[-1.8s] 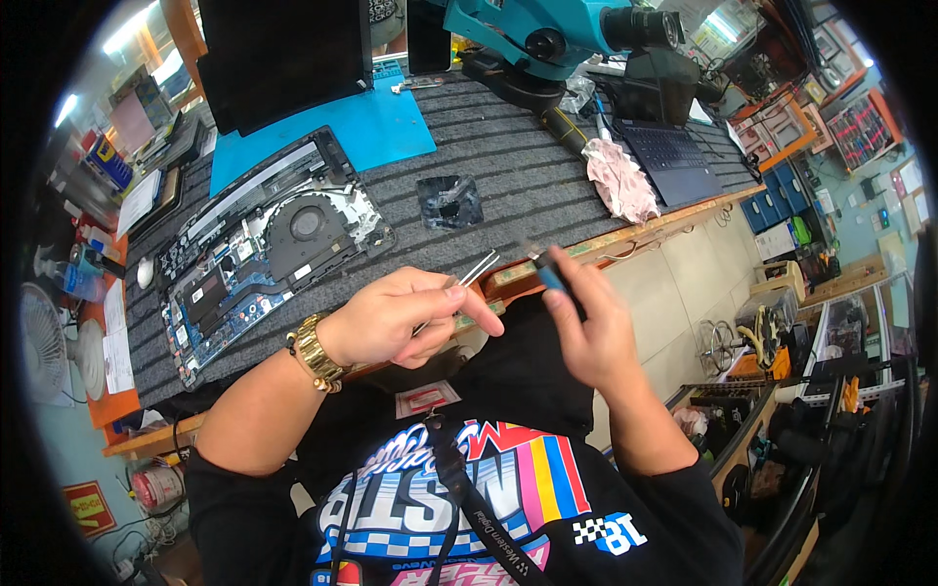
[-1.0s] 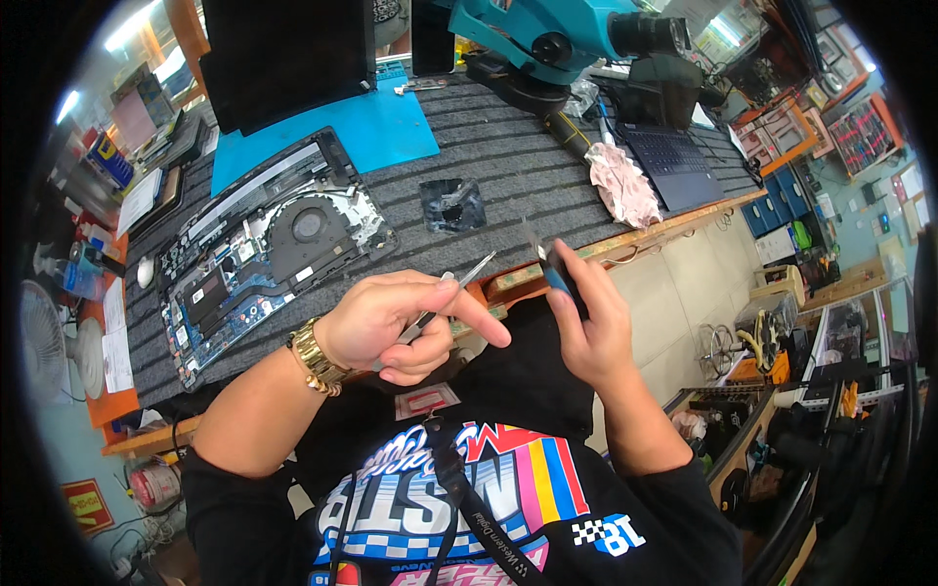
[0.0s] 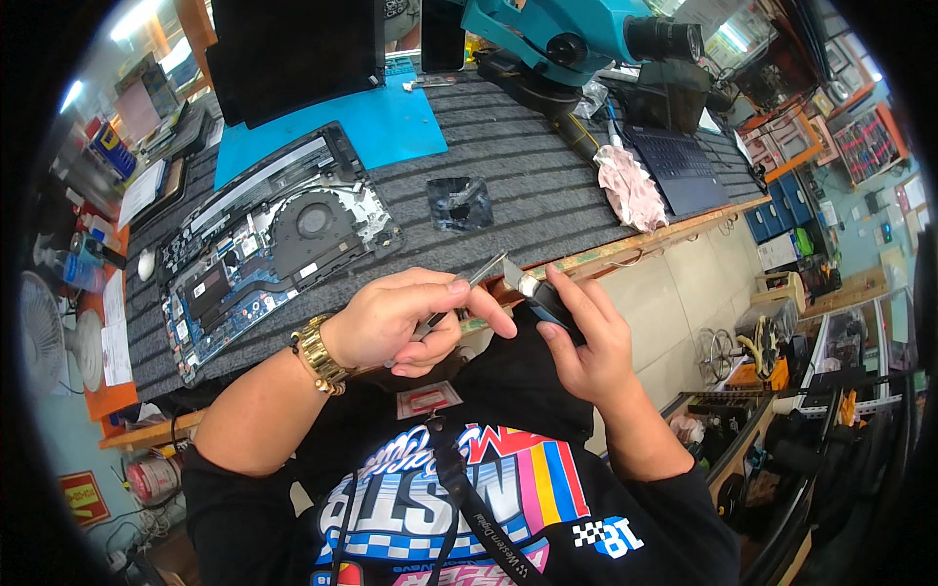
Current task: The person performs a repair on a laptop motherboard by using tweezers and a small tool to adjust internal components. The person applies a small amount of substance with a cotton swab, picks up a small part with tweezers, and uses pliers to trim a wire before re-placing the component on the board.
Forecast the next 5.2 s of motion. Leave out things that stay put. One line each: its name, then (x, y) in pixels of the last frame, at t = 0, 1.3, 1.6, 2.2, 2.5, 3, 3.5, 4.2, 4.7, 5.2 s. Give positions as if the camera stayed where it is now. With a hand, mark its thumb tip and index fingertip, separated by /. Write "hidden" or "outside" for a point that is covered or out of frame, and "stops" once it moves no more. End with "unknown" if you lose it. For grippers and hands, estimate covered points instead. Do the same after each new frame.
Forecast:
blue and black utility knife: (545, 302) (537, 299) (537, 299) (554, 290) (567, 269) (568, 273) (567, 275) (584, 210) stops
metal tweezers: (456, 297) (460, 267) (460, 268) (466, 277) (467, 277) (466, 277) (462, 267) (471, 257) (483, 319) (575, 183)
left hand: (464, 279)/(501, 335) (461, 282)/(468, 269) (464, 280)/(472, 264) (465, 289)/(462, 287) (467, 292)/(463, 285) (465, 291)/(462, 286) (460, 282)/(461, 278) (466, 266)/(475, 288) (484, 338)/(464, 331) (377, 220)/(396, 204)
right hand: (538, 323)/(549, 266) (538, 322)/(547, 268) (538, 322)/(547, 266) (557, 311)/(571, 264) (566, 297)/(579, 256) (570, 300)/(585, 257) (567, 291)/(577, 253) (491, 244)/(478, 245) (499, 329)/(494, 308) (561, 228)/(561, 226)

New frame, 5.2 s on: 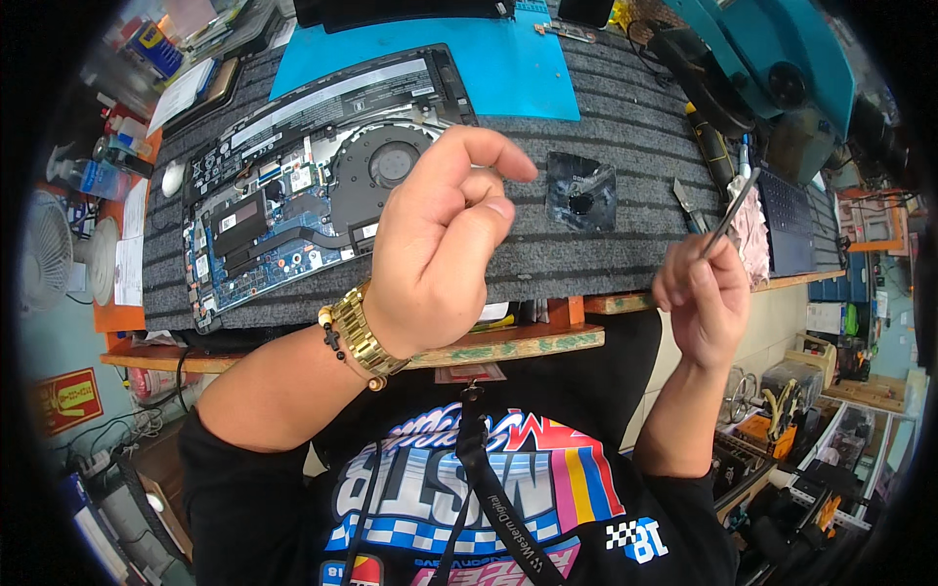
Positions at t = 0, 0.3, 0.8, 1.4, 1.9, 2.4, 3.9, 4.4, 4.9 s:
metal tweezers: (723, 224) (672, 221) (656, 244) (631, 256) (640, 248) (622, 252) (571, 264) stops
left hand: (492, 196)/(521, 181) (473, 218)/(506, 214) (452, 249)/(467, 223) (459, 118)/(452, 107) (447, 124)/(444, 119) (448, 139)/(441, 125) stops
right hand: (692, 269)/(691, 264) (645, 217)/(650, 204) (636, 237)/(645, 221) (616, 245)/(623, 232) (621, 243)/(623, 231) (604, 249)/(614, 233) (544, 240)/(551, 233) stops

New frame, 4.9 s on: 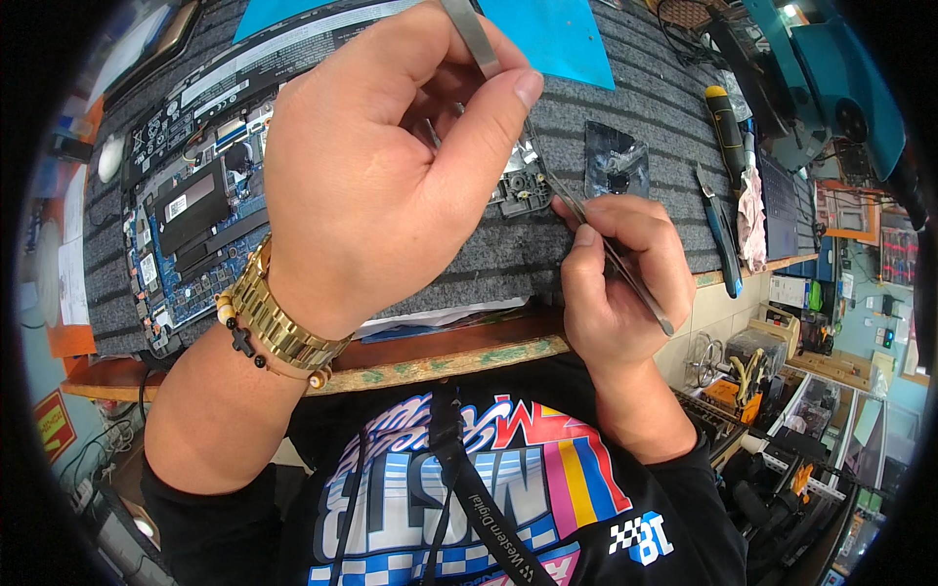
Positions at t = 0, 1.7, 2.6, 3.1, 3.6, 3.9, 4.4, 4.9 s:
metal tweezers: (611, 255) (608, 257) (607, 260) (640, 267) (696, 296) (726, 307) (773, 286) (766, 269)
metal tweezers: (490, 67) hidden hidden (465, 52) (488, 86) hidden hidden hidden
right hand: (580, 227)/(596, 221) (581, 229)/(592, 221) (579, 230)/(590, 221) (610, 244)/(624, 228) (674, 283)/(677, 264) (698, 284)/(705, 273) (760, 259)/(767, 253) (749, 242)/(756, 236)

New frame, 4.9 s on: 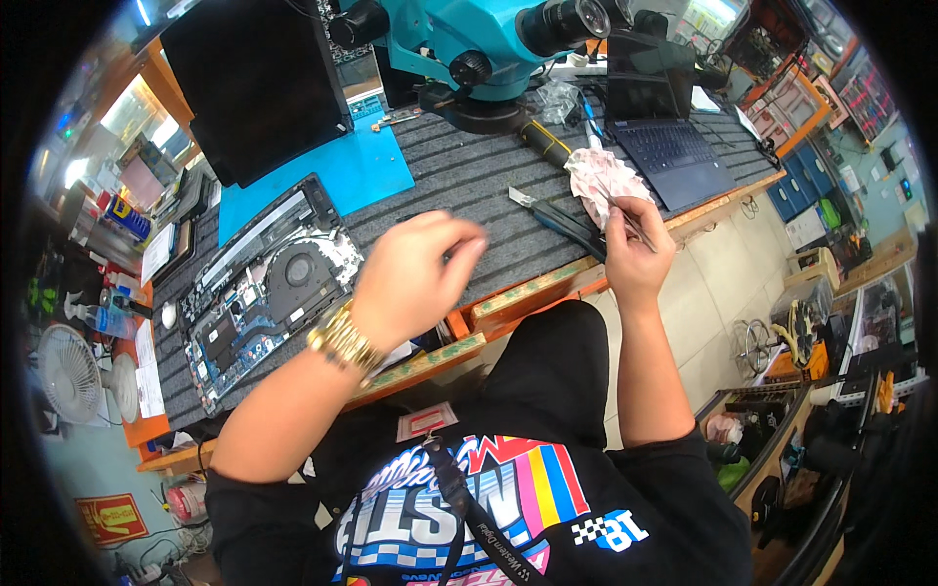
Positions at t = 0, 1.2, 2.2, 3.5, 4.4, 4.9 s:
metal tweezers: (629, 221) (651, 217) hidden (494, 219) stops
white cotton ball: (169, 315) (169, 315) (170, 319) (280, 356) (165, 339) (165, 339)
tiny white cotton tuft: hidden hidden hidden hidden (379, 307) (393, 287)
left hand: (473, 251)/(472, 242) (589, 172)/(593, 200) (175, 322)/(166, 312) (269, 370)/(263, 352) (265, 316)/(261, 300) (379, 292)/(376, 279)
right hand: (612, 210)/(614, 201) (641, 206)/(640, 196) (533, 222)/(524, 201) (304, 336)/(298, 331) (385, 305)/(384, 306) (402, 286)/(399, 282)

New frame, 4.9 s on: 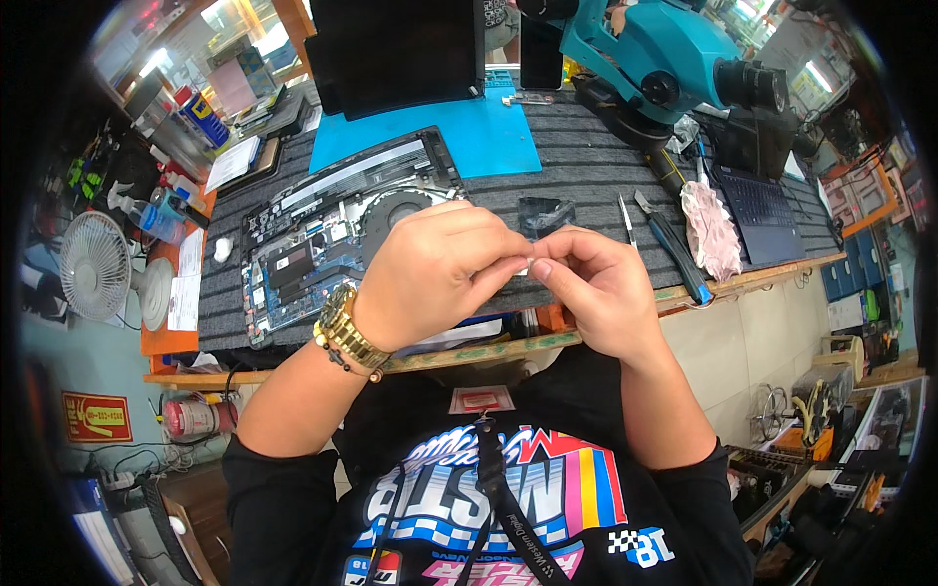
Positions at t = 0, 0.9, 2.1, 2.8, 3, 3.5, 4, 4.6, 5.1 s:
metal tweezers: (626, 220) (627, 223) (561, 252) (561, 253) (571, 249) (586, 244) (572, 249) (546, 254) (535, 269)
metal tweezers: (490, 274) (490, 274) (490, 274) (490, 274) (490, 274) (521, 277) (501, 292) (460, 175) (470, 195)
tiny white cotton tuft: (529, 264) hidden hidden (503, 233) (514, 232) (527, 230) (514, 240) (491, 234) (489, 238)
left hand: (516, 265)/(521, 250) (488, 204)/(488, 199) (492, 230)/(489, 230) (495, 222)/(489, 219) (480, 260)/(478, 246) (479, 297)/(481, 284) (460, 311)/(462, 298) (467, 188)/(463, 181) (474, 210)/(470, 202)
right hand: (536, 265)/(529, 260) (638, 246)/(636, 226) (553, 254)/(556, 244) (548, 252)/(548, 247) (563, 247)/(562, 243) (591, 241)/(586, 237) (573, 246)/(571, 242) (539, 251)/(539, 244) (522, 267)/(523, 256)

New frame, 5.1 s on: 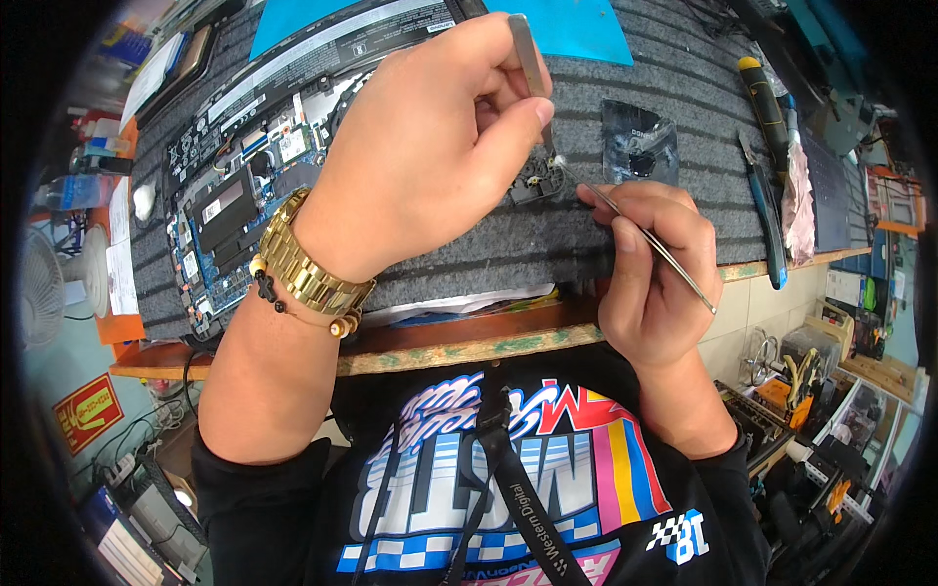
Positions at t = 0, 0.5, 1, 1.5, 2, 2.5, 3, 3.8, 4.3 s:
metal tweezers: (645, 239) (643, 245) (647, 247) (637, 238) (636, 240) (636, 240) (632, 241) (629, 259) (629, 252)
metal tweezers: (535, 84) (548, 92) (547, 94) (546, 94) (549, 95) (558, 98) (556, 95) (564, 99) (567, 103)
left hand: (545, 112)/(536, 97) (551, 123)/(545, 112) (569, 122)/(555, 104) (571, 122)/(555, 101) (558, 121)/(545, 106) (561, 126)/(552, 108) (571, 119)/(560, 100) (560, 129)/(554, 111) (567, 133)/(562, 112)
right hand: (607, 216)/(619, 205) (600, 219)/(617, 207) (608, 223)/(622, 209) (601, 217)/(614, 206) (600, 218)/(611, 207) (601, 219)/(614, 208) (596, 220)/(606, 210) stops

